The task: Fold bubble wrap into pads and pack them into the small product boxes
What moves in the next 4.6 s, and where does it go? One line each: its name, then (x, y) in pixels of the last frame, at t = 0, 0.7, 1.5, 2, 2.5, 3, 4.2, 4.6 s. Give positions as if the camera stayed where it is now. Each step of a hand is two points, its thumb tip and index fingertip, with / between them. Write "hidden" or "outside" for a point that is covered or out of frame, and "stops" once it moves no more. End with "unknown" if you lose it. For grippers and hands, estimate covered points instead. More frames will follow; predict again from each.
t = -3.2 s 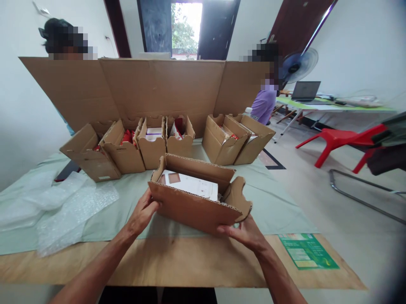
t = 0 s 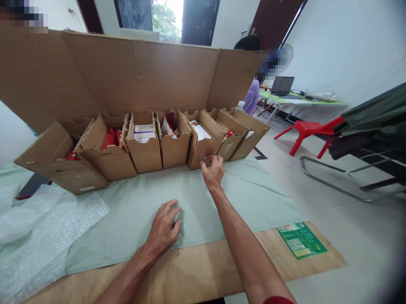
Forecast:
small cardboard box with white carton: (204, 142) (191, 138) stops
small cardboard box with red and white packets: (174, 140) (172, 138) (213, 226) (220, 228) (187, 176) (191, 171) (187, 174) (187, 174)
bubble wrap sheet: (54, 234) (54, 234) (54, 234) (54, 234) (54, 234) (54, 231) (171, 251) (171, 252)
left hand: (176, 220)/(183, 210) (176, 217)/(182, 208) (152, 195)/(153, 190) (153, 227)/(166, 215) (144, 192)/(150, 183) (81, 224)/(87, 222) (168, 237)/(168, 242) (138, 217)/(138, 223)
right hand: (202, 162)/(205, 157) (176, 147)/(173, 133) (269, 259)/(257, 242) (241, 259)/(238, 241) (203, 195)/(206, 185) (205, 199)/(206, 192) (184, 237)/(180, 237) (202, 238)/(197, 237)

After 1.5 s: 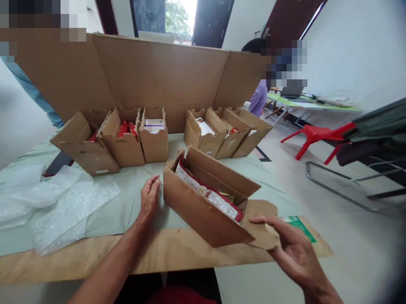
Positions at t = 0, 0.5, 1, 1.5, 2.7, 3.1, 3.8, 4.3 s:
small cardboard box with red and white packets: (213, 201) (219, 205) (193, 162) (196, 161) (192, 162) stops
bubble wrap sheet: (77, 207) (77, 207) (77, 207) (78, 202) (176, 223) (176, 221) (182, 226) (172, 225)
left hand: (160, 179)/(161, 176) (161, 203)/(172, 196) (154, 175)/(158, 169) (99, 199)/(104, 199) (173, 213)/(173, 217) (150, 192)/(149, 198) (176, 217)/(174, 211) (140, 208)/(138, 206)
right hand: (259, 233)/(250, 220) (236, 238)/(235, 225) (205, 183)/(208, 176) (206, 188)/(208, 183) (187, 214)/(183, 215) (202, 216)/(198, 217) (193, 202)/(194, 205) (198, 210)/(197, 212)

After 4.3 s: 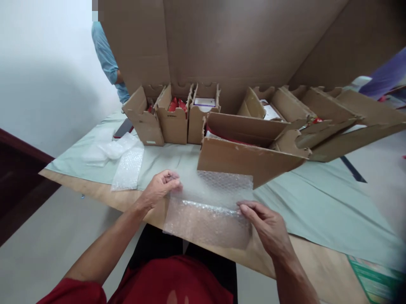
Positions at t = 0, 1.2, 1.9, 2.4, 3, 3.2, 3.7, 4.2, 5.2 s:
bubble wrap sheet: (209, 209) (214, 217) (217, 208) (215, 198) (219, 197) (214, 197) (215, 199) (203, 208) (190, 208)
left hand: (180, 182)/(178, 180) (187, 243)/(196, 214) (184, 206)/(185, 210) (185, 188)/(182, 193) (192, 193)/(196, 181) (198, 214)/(205, 201) (189, 206)/(195, 205) (179, 187)/(186, 190) (178, 260)/(186, 236)
right hand: (240, 205)/(237, 206) (240, 259)/(238, 231) (247, 229)/(243, 227) (242, 204)/(242, 208) (238, 207)/(236, 197) (218, 217)/(214, 204) (243, 222)/(235, 218) (196, 255)/(192, 242) (194, 238)/(187, 234)

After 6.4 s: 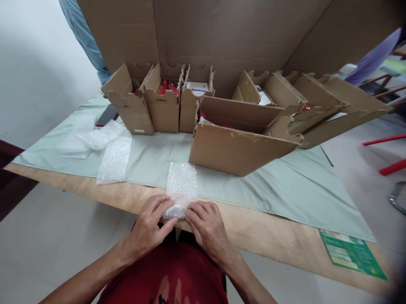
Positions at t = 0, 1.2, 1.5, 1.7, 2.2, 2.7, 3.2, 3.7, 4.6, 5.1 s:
bubble wrap sheet: (181, 193) (180, 186) (180, 187) (180, 196) (182, 191) (198, 202) (214, 211) (273, 196) (338, 73) (225, 118)
left hand: (171, 215)/(175, 205) (172, 194)/(177, 188) (172, 201)/(176, 191) (171, 198)/(173, 194) (168, 196)/(170, 187) (196, 209)/(195, 203) (201, 213)/(200, 215) (221, 142)/(230, 130) (211, 150)/(217, 151) (212, 150)/(219, 149)
right hand: (189, 216)/(182, 213) (191, 203)/(187, 194) (192, 198)/(186, 196) (194, 200)/(190, 195) (191, 197)/(188, 192) (200, 214)/(194, 207) (210, 218)/(208, 213) (267, 200)/(264, 201) (339, 91)/(355, 88) (229, 119)/(224, 122)

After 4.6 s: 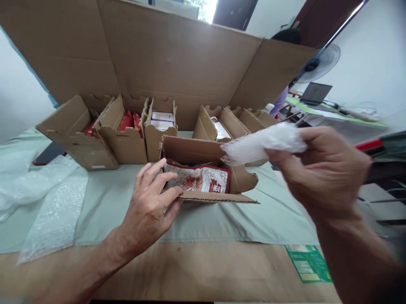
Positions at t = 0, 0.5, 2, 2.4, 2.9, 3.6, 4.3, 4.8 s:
small cardboard box with red and white packets: (204, 176) (200, 171) (157, 197) (202, 193) (188, 199) (186, 191) (198, 178) (198, 159)
bubble wrap sheet: (263, 144) (187, 157) (183, 129) stops
left hand: (176, 193)/(182, 193) (177, 192)/(184, 190) (128, 228)/(122, 206) (161, 227)/(145, 190) (159, 243)/(139, 204) (182, 279)/(169, 236) (207, 276)/(207, 230) (211, 228)/(208, 193)
right hand: (267, 145)/(277, 144) (193, 152)/(189, 153) (194, 225)/(201, 191) (223, 219)/(226, 194) (231, 210)/(225, 188) (229, 166)/(217, 156) (221, 171)/(210, 159) (222, 172)/(208, 170)

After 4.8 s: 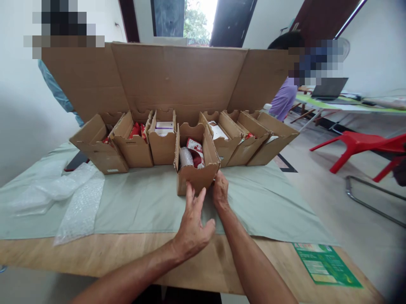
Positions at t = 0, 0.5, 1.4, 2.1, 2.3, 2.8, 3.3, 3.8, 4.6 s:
small cardboard box with red and white packets: (195, 159) (192, 143) (191, 136) stops
bubble wrap sheet: (80, 209) (80, 209) (80, 209) (85, 204) (85, 204) (111, 221) (153, 213) (148, 211) (148, 211)
left hand: (209, 221)/(205, 188) (205, 187)/(205, 168) (172, 226)/(179, 212) (73, 206)/(69, 197) (73, 205)/(70, 201) (96, 220)/(99, 221) (131, 212)/(143, 208) (138, 203)/(148, 197) (138, 202)/(146, 198)
right hand: (218, 169)/(208, 170) (216, 170)/(207, 172) (211, 169)/(204, 173) (197, 176)/(198, 176) (197, 177)/(197, 176) (195, 177)/(195, 177) (169, 199)/(167, 189) (189, 166)/(188, 160) (167, 146)/(163, 135)

